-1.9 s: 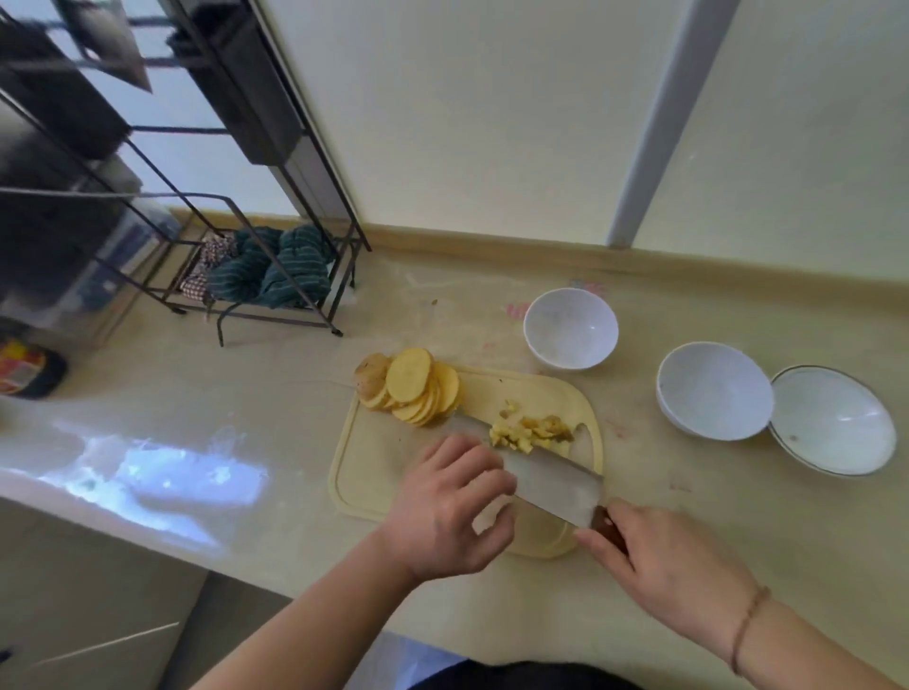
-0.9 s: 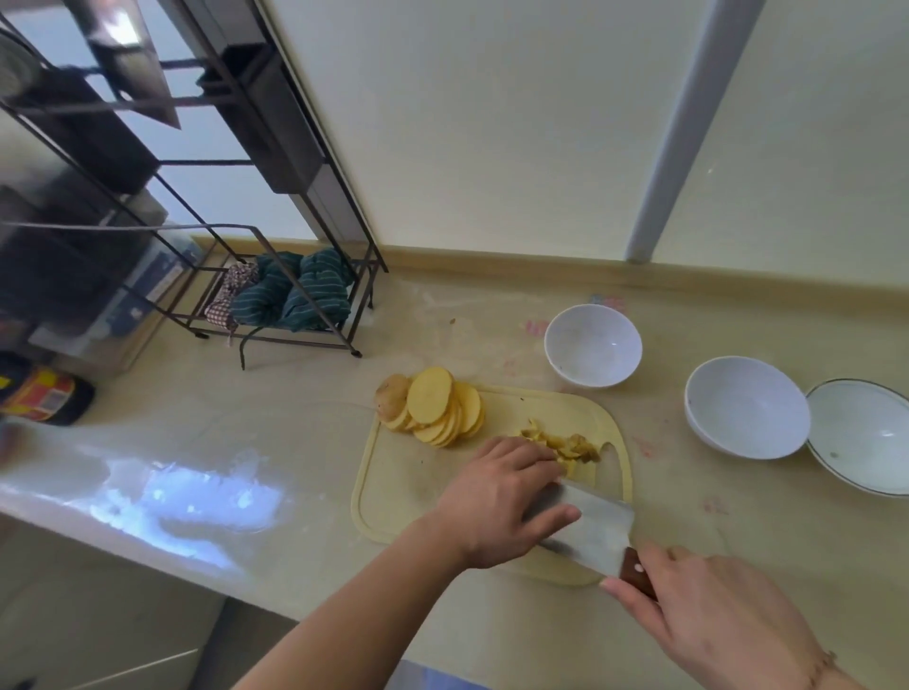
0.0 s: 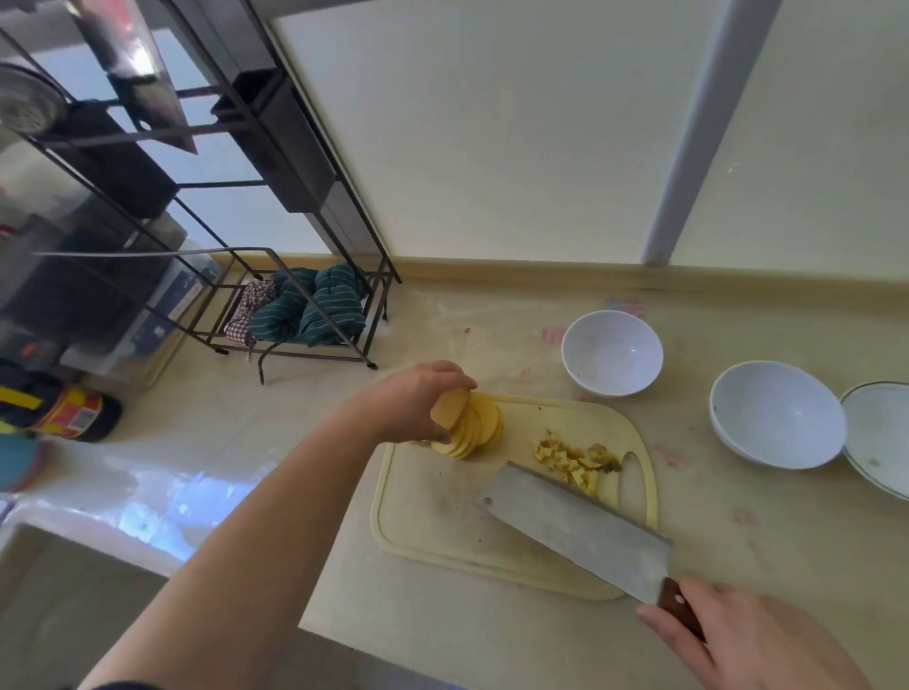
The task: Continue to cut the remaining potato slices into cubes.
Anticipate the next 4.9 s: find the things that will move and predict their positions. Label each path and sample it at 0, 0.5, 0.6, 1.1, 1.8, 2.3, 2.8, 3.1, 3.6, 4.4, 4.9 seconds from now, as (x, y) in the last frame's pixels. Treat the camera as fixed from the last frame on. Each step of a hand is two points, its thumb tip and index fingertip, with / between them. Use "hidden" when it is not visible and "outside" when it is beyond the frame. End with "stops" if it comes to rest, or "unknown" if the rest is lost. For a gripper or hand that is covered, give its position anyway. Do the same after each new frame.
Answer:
steel cleaver with wooden handle: (594, 538) (579, 536) (564, 546) (610, 517) (571, 546) (568, 558) (583, 575) (572, 564) (558, 530) (561, 567) (537, 538)
yellow potato slice: (447, 407) (416, 462) (431, 498) (464, 521) (517, 539) stops
left hand: (451, 434)/(477, 377) (445, 472)/(419, 423) (458, 509)/(431, 457) (494, 528)/(463, 474) (556, 559)/(505, 502) (541, 555)/(518, 522) (542, 555)/(518, 521) (540, 555)/(519, 518) (541, 557)/(518, 523) stops
right hand: (638, 583)/(688, 626) (630, 597)/(688, 662) (621, 589)/(665, 659) (662, 557)/(699, 632) (624, 609)/(668, 670) (622, 612)/(678, 659) (631, 627)/(698, 677) (644, 590)/(682, 650) (606, 583)/(662, 637) (623, 633)/(680, 683) (590, 592)/(644, 644)

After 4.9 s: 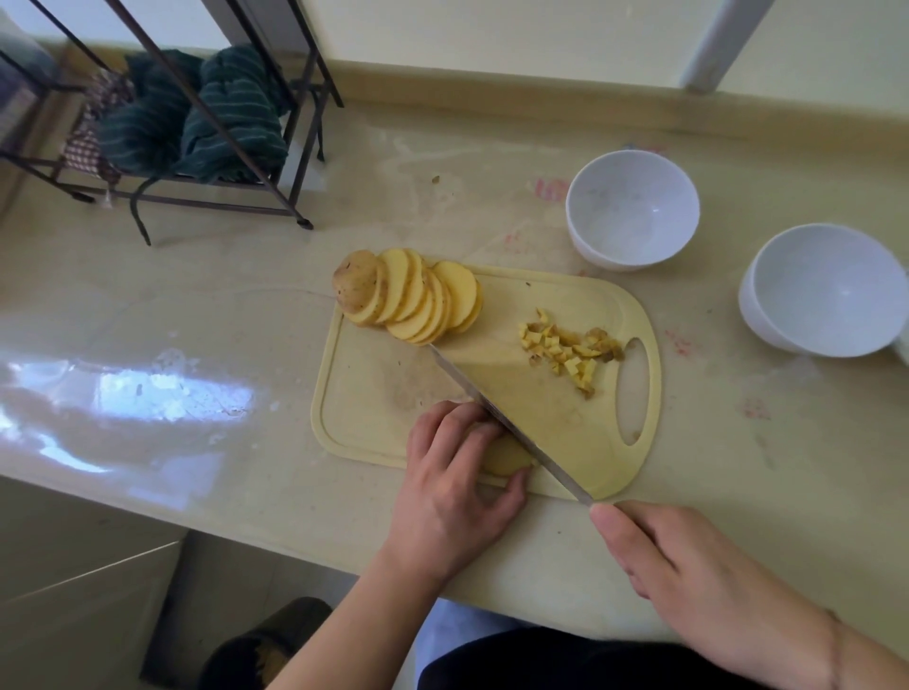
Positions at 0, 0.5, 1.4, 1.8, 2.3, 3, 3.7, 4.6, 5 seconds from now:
steel cleaver with wooden handle: (527, 441) (547, 440) (542, 473) (531, 450) (527, 466) (523, 464) (526, 455) (505, 459) (514, 444)
left hand: (516, 458)/(493, 425) (509, 463)/(484, 440) (510, 457)/(487, 429) (512, 460)/(487, 434) (501, 459)/(483, 440) (502, 457)/(486, 438) (492, 458)/(481, 453) stops
right hand: (600, 508)/(648, 555) (619, 517)/(667, 571) (614, 531)/(668, 575) (607, 508)/(665, 551) (606, 540)/(665, 569) (600, 527)/(652, 575) (602, 527)/(660, 563) (581, 524)/(636, 574) (589, 507)/(640, 542)

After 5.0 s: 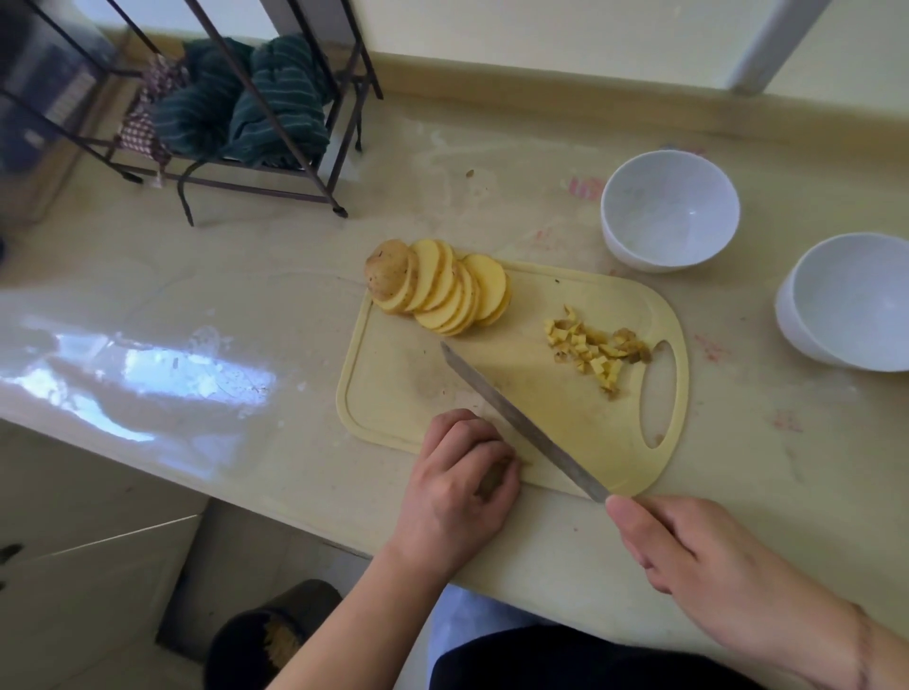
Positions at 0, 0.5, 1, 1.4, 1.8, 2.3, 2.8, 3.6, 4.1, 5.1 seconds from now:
steel cleaver with wooden handle: (537, 437) (528, 455) (549, 486) (501, 445) (536, 432) (558, 473) (556, 512) (563, 523) (675, 556) (615, 441)
yellow potato slice: (508, 437) (507, 446) (516, 451) (502, 435) (522, 417) (550, 438) (527, 467) (535, 455) (519, 429) (507, 415)
left hand: (507, 449)/(501, 445) (502, 457)/(499, 453) (498, 454)/(498, 451) (496, 452)/(499, 452) (502, 454)/(501, 448) (424, 479)/(425, 478) (530, 492)/(524, 443) (541, 476)/(532, 432) (491, 440)/(503, 417) (514, 437)/(498, 396)
right hand: (611, 502)/(659, 543) (607, 527)/(658, 576) (637, 560)/(682, 593) (571, 503)/(625, 555) (614, 494)/(666, 537) (644, 540)/(701, 559) (617, 566)/(668, 558) (645, 589)/(701, 588) (791, 633)/(818, 597) (689, 528)/(711, 596)

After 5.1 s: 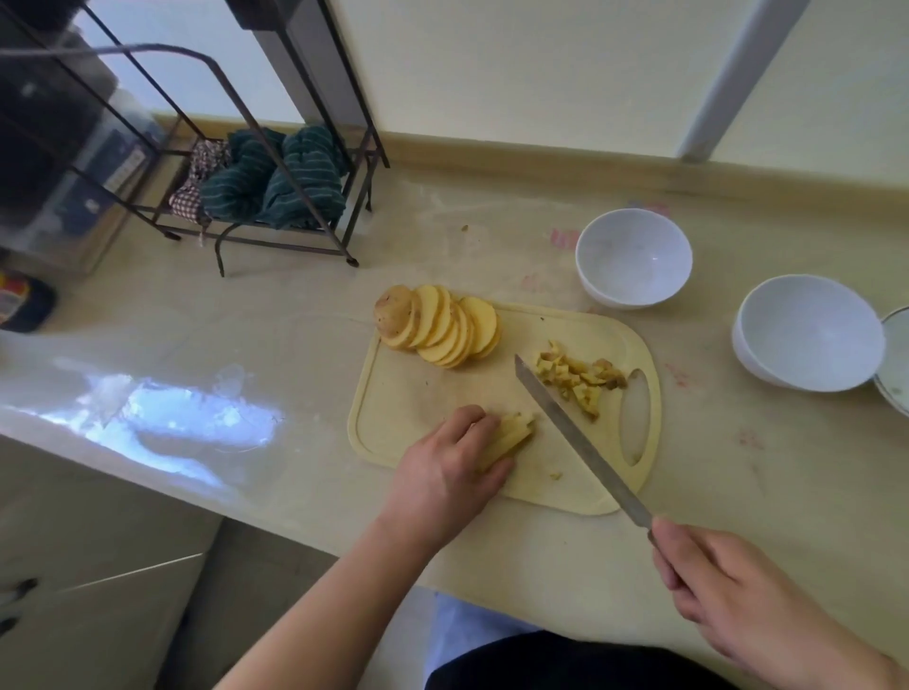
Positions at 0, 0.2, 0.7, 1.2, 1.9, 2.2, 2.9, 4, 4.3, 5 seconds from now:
steel cleaver with wooden handle: (591, 455) (573, 456) (582, 458) (583, 458) (585, 456) (572, 466) (577, 457) (615, 430) (656, 425) (627, 492)
yellow potato slice: (500, 438) (499, 438) (502, 429) (520, 420) (511, 433) (512, 438) (508, 439) (472, 410) stops
left hand: (507, 457)/(492, 421) (511, 455)/(495, 421) (504, 452)/(499, 440) (504, 460)/(497, 449) (500, 409)/(491, 401) (516, 449)/(496, 408) (515, 461)/(482, 416) (551, 472)/(567, 463) (568, 397)/(572, 382) (488, 386)/(493, 378)
right hand: (653, 527)/(679, 591) (631, 525)/(661, 590) (643, 524)/(670, 594) (641, 529)/(666, 595) (647, 525)/(670, 594) (632, 537)/(653, 599) (644, 522)/(671, 583) (678, 517)/(683, 592) (717, 518)/(708, 596) (714, 604)/(764, 649)

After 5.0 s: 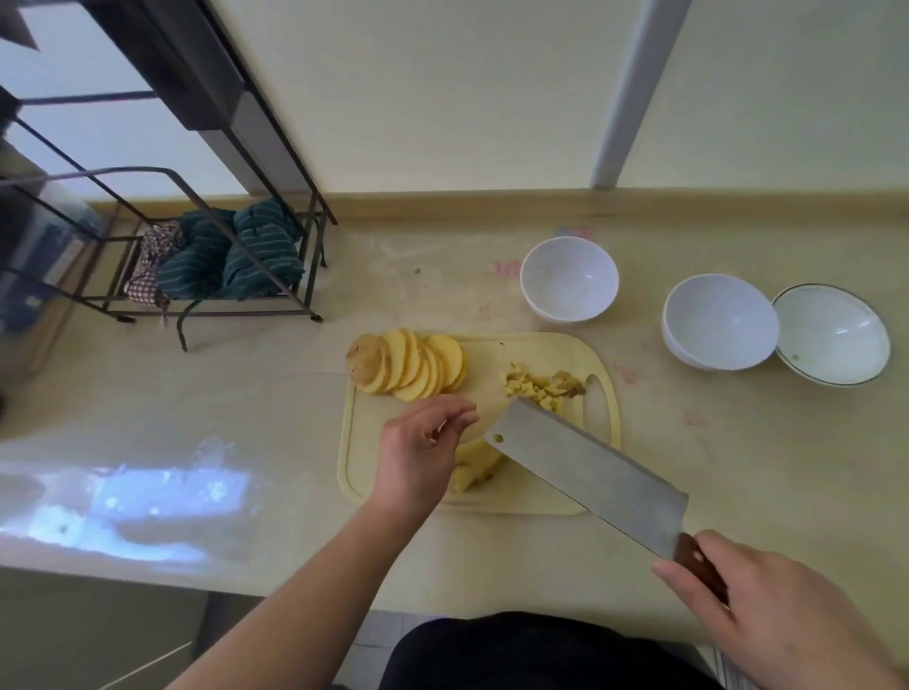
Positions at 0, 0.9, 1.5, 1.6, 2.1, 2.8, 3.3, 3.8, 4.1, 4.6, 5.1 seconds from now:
steel cleaver with wooden handle: (601, 487) (540, 461) (539, 462) (539, 463) (537, 463) (533, 491) (533, 490) (548, 456) (523, 477) (539, 498) (523, 471)
yellow potato slice: (476, 461) (480, 442) (482, 451) (482, 452) (483, 449) (492, 449) (494, 448) (490, 464) (486, 472) stops
left hand: (465, 414)/(468, 406) (494, 468)/(494, 452) (493, 472)/(481, 437) (496, 472)/(485, 440) (497, 473)/(492, 458) (495, 465)/(494, 454) (494, 464)/(496, 449) (497, 466)/(491, 455) stops
right hand: (684, 566)/(732, 596) (587, 524)/(608, 578) (584, 531)/(605, 585) (584, 532)/(605, 586) (582, 528)/(602, 584) (587, 560)/(603, 597) (577, 531)/(601, 595) (590, 514)/(622, 570) (574, 539)/(609, 589) (611, 575)/(604, 595) (574, 524)/(609, 571)

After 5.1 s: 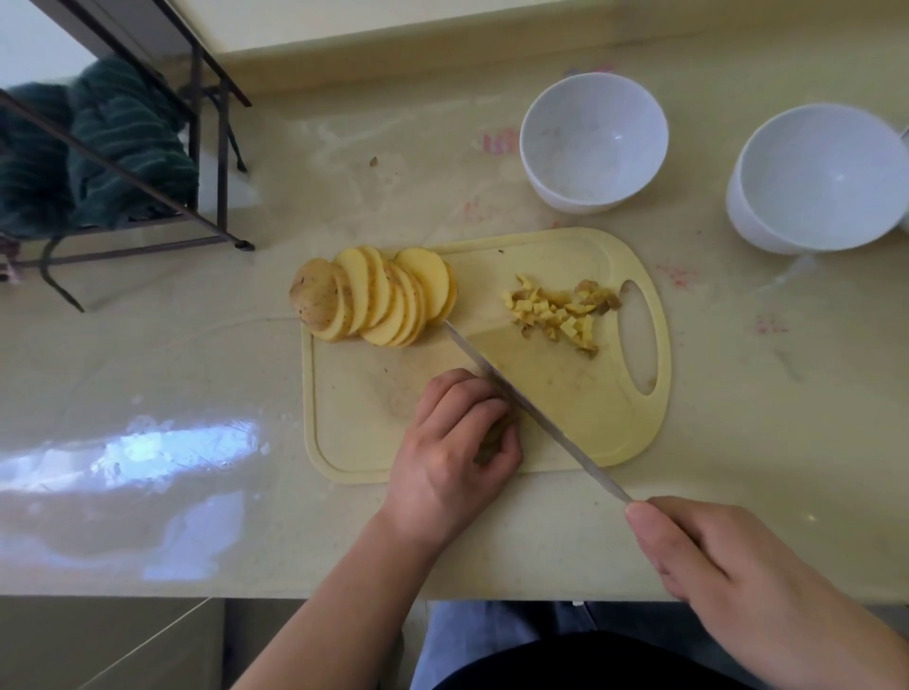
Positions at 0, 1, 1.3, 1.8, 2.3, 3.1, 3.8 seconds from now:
steel cleaver with wooden handle: (550, 428) (564, 469) (560, 468) (556, 455) (562, 450) (591, 384) (621, 404)
yellow potato slice: (494, 434) (496, 416) (502, 411) (494, 435) (491, 443) (485, 445) hidden
left hand: (504, 411)/(497, 399) (494, 416)/(488, 413) (495, 415)/(492, 411) (495, 417)/(490, 411) (497, 415)/(491, 412) (516, 418)/(497, 413) (579, 387)/(539, 346)
right hand: (641, 512)/(677, 547) (693, 593)/(687, 591) (654, 561)/(675, 601) (667, 539)/(668, 564) (658, 524)/(694, 552) (693, 461)/(732, 492) (713, 501)/(724, 480)

